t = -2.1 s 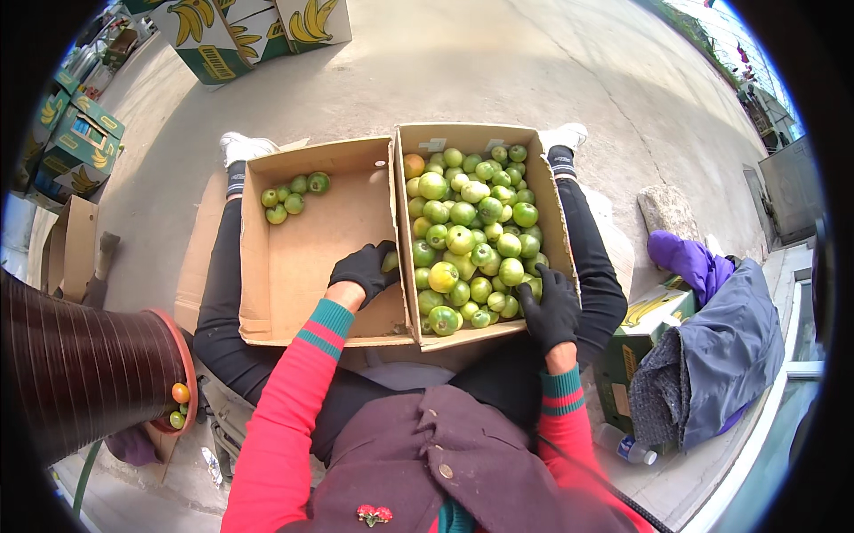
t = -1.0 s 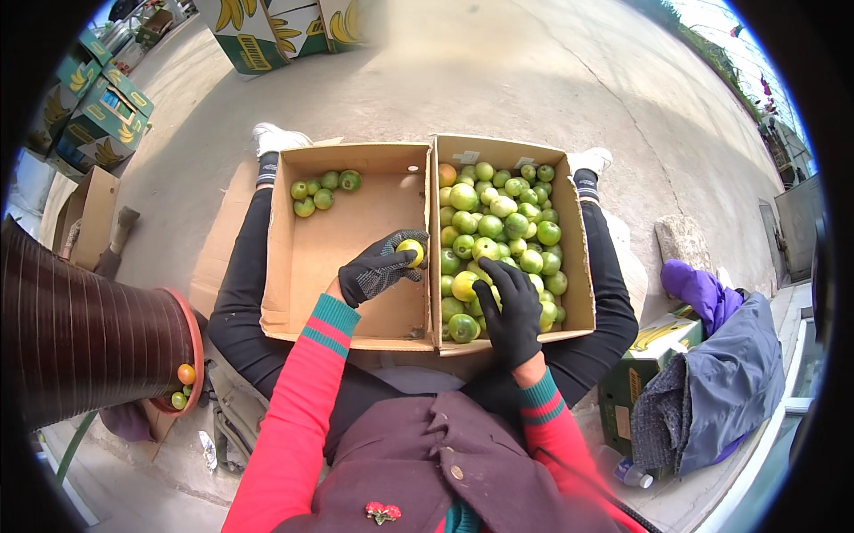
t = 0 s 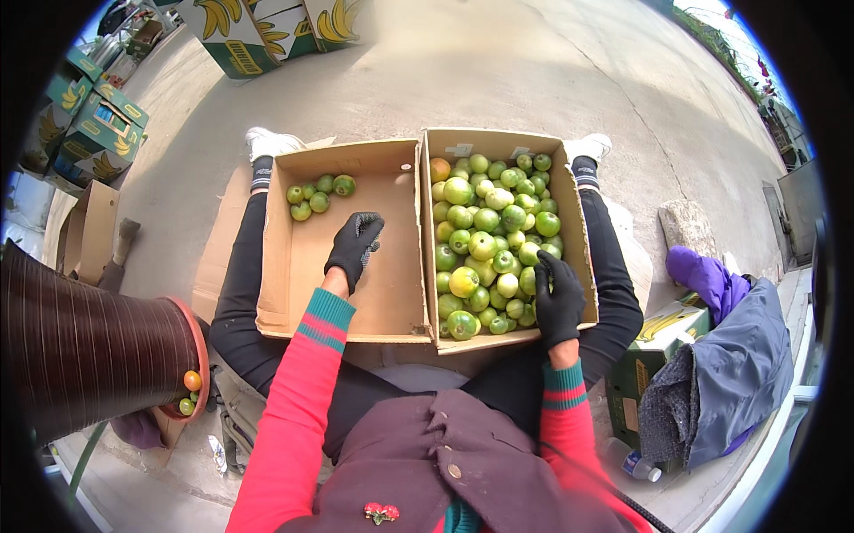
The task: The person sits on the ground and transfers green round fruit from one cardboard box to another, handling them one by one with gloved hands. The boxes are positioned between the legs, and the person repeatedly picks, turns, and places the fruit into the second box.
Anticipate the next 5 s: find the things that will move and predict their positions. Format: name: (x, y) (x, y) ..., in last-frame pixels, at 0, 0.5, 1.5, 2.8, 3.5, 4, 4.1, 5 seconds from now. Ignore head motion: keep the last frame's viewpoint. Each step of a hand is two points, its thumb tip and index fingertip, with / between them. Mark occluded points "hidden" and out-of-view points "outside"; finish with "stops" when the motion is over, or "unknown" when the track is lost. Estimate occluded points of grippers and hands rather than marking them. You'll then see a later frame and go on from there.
dark green tomato: (344, 185) (349, 183) (412, 263) hidden hidden hidden hidden hidden
green tomato: (319, 201) (334, 220) (383, 277) (407, 268) hidden hidden hidden hidden
small pale green tomato: (300, 211) (300, 211) (300, 211) (300, 211) (360, 210) (406, 244) (412, 250) hidden
left hand: (379, 222)/(377, 221) (358, 195)/(341, 169) (407, 243)/(414, 259) (397, 233)/(421, 234) (378, 227)/(365, 216) (407, 218)/(408, 224) (411, 223)/(418, 219) (319, 217)/(297, 195)
right hand: (538, 269)/(542, 254) (515, 276)/(520, 262) (477, 291)/(489, 246) (400, 286)/(403, 238) (509, 249)/(515, 229) (496, 254)/(509, 222) (463, 272)/(475, 227) (539, 248)/(566, 226)

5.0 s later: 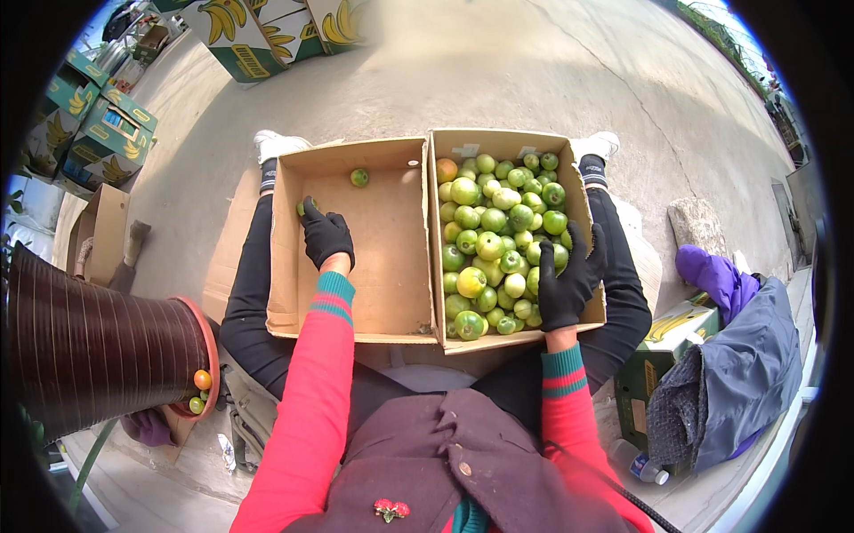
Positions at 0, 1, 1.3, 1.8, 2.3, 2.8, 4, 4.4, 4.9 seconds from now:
small yellowish green tomato: (302, 209) hidden hidden hidden (389, 299) (397, 301) hidden hidden hidden
small dark green tomato: (359, 177) (356, 172) (377, 190) (408, 239) (453, 272) hidden hidden hidden hidden
left hand: (329, 218)/(308, 196) (365, 180)/(343, 173) (382, 205)/(368, 191) (416, 244)/(404, 233) (411, 267)/(423, 267) (411, 258)/(429, 268) (422, 282)/(430, 290) (433, 315)/(419, 299) (437, 320)/(417, 315)
right hand: (548, 248)/(575, 226) (530, 255)/(540, 236) (527, 254)/(536, 235) (514, 253)/(521, 229) (447, 277)/(451, 241) (502, 248)/(516, 219) (422, 314)/(418, 281) (501, 296)/(510, 274) (494, 289)/(498, 278)

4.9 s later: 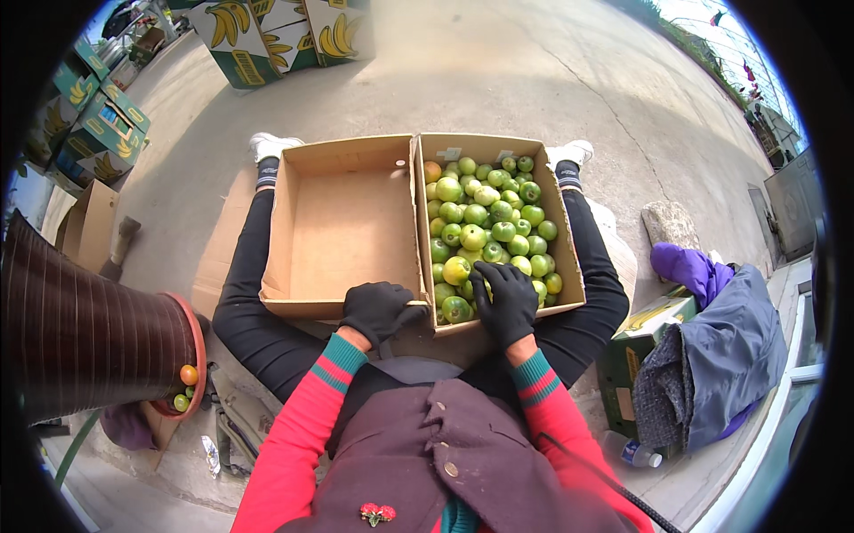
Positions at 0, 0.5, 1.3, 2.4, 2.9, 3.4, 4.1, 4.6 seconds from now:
left hand: (422, 310)/(403, 306) (435, 313)/(406, 305) (433, 306)/(398, 299) (425, 284)/(405, 275) (426, 279)/(411, 271) (423, 292)/(401, 286) (433, 227)/(432, 201) (371, 248)/(350, 239)
right hand: (476, 278)/(480, 268) (467, 280)/(475, 267) (466, 275)/(474, 263) (603, 302)/(596, 309) (615, 298)/(626, 298) (455, 250)/(455, 222) (419, 252)/(427, 209) (436, 282)/(437, 255)

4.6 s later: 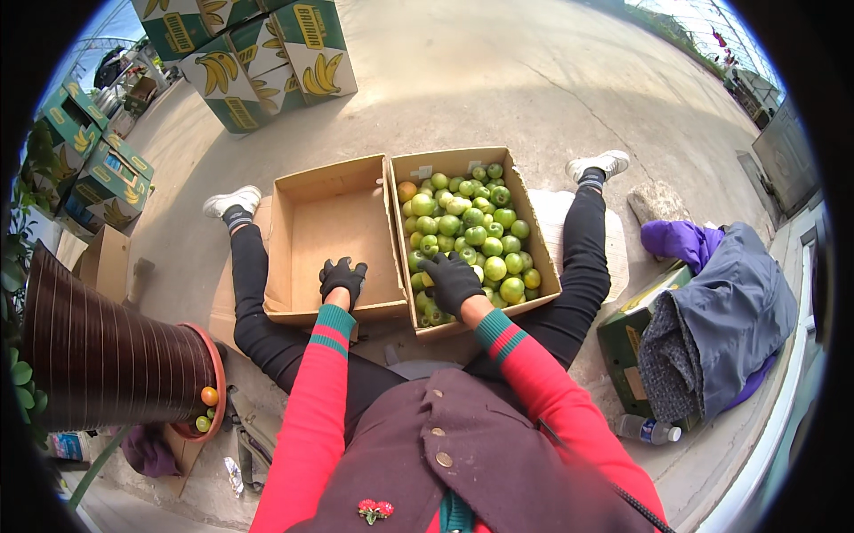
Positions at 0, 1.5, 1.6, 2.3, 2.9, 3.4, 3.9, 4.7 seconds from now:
green tomato: hidden (407, 262) (398, 261) (373, 269) stops
pale green tomato: hidden hidden hidden hidden hidden (421, 263) (357, 258) (357, 250)
left hand: (365, 267)/(346, 261) (416, 266)/(410, 236) (411, 262)/(403, 234) (426, 277)/(427, 245) (385, 254)/(365, 235) (427, 283)/(421, 238) (374, 254)/(348, 240) (371, 250)/(345, 242)
right hand: (427, 289)/(424, 263) (423, 263)/(424, 241) (428, 257)/(432, 237) (419, 272)/(420, 249) (492, 275)/(494, 261) (424, 269)/(428, 252) (459, 276)/(469, 261) (451, 300)/(466, 286)

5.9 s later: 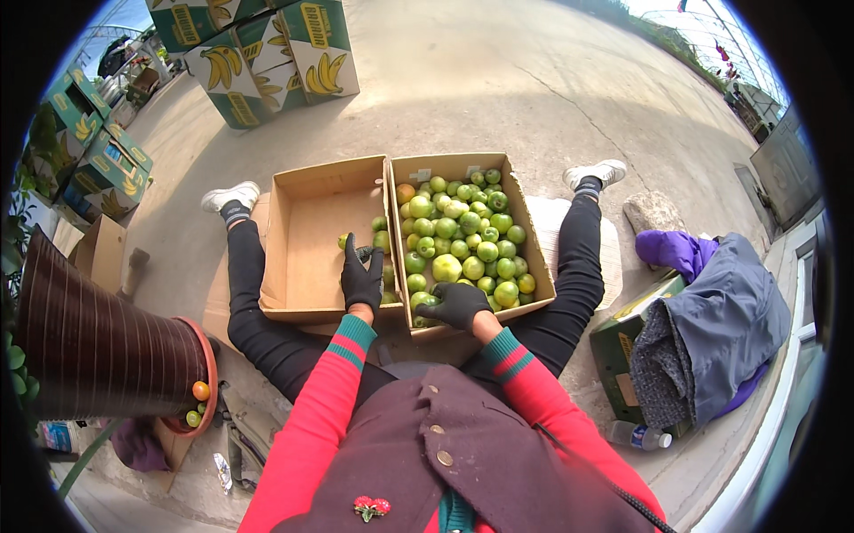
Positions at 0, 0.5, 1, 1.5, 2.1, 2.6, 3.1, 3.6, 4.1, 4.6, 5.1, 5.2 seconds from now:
small yellow-green tomato: (344, 241) (341, 198) stops
bright green tomato: hidden (421, 271) (354, 239) (296, 247) stops
green tomato: hidden hidden hidden (431, 261) (358, 242) (377, 195) stops
yellowish green tomato: hidden hidden hidden hidden hidden (429, 276) (344, 245) (338, 215) stops
large light green tomato: hidden hidden hidden hidden hidden hidden hidden (474, 263) (393, 248) (354, 223) (356, 202) (356, 202)
left hand: (381, 250)/(353, 236) (426, 288)/(417, 246) (381, 248)/(349, 235) (429, 284)/(423, 243) (378, 245)/(346, 233) (432, 294)/(433, 252) (345, 240)/(350, 244) (413, 266)/(383, 223) (408, 257)/(385, 233) (369, 245)/(348, 234) (427, 281)/(417, 239) (429, 280)/(415, 248)
right hand: (418, 310)/(439, 301) (431, 270)/(428, 259) (488, 252)/(484, 238) (427, 270)/(427, 251) (493, 270)/(511, 260) (433, 281)/(429, 266) (495, 298)/(504, 285) (465, 268)/(471, 252) (466, 256)/(470, 235) (495, 259)/(505, 240) (420, 272)/(433, 254) (426, 271)/(438, 254)

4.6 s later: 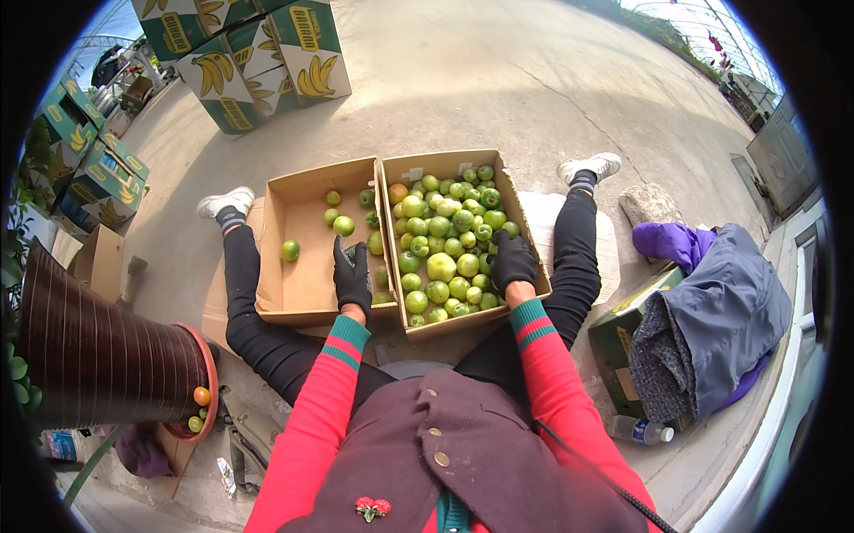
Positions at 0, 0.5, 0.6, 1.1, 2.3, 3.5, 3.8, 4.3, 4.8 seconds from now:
large light green tomato: (344, 225) (344, 205) stops
large green tomato: hidden (412, 263) (410, 265) (340, 237) (358, 230) stops
small pale tomato: hidden hidden hidden hidden hidden (326, 240) (296, 208) stops
small pale tomato: hidden hidden hidden hidden hidden hidden hidden (343, 245) (342, 218)
left hand: (360, 246)/(340, 237) (419, 281)/(407, 239) (422, 280)/(407, 248) (340, 241)/(357, 246) (361, 245)/(336, 238) (372, 247)/(351, 231) (423, 281)/(417, 241) (366, 246)/(329, 238) (394, 254)/(365, 231)
right hand: (488, 256)/(498, 236) (412, 272)/(424, 254) (417, 271)/(429, 254) (507, 286)/(507, 275) (461, 297)/(472, 285) (438, 298)/(449, 300) (434, 261)/(432, 264) (438, 300)/(436, 281) (435, 294)/(447, 284)

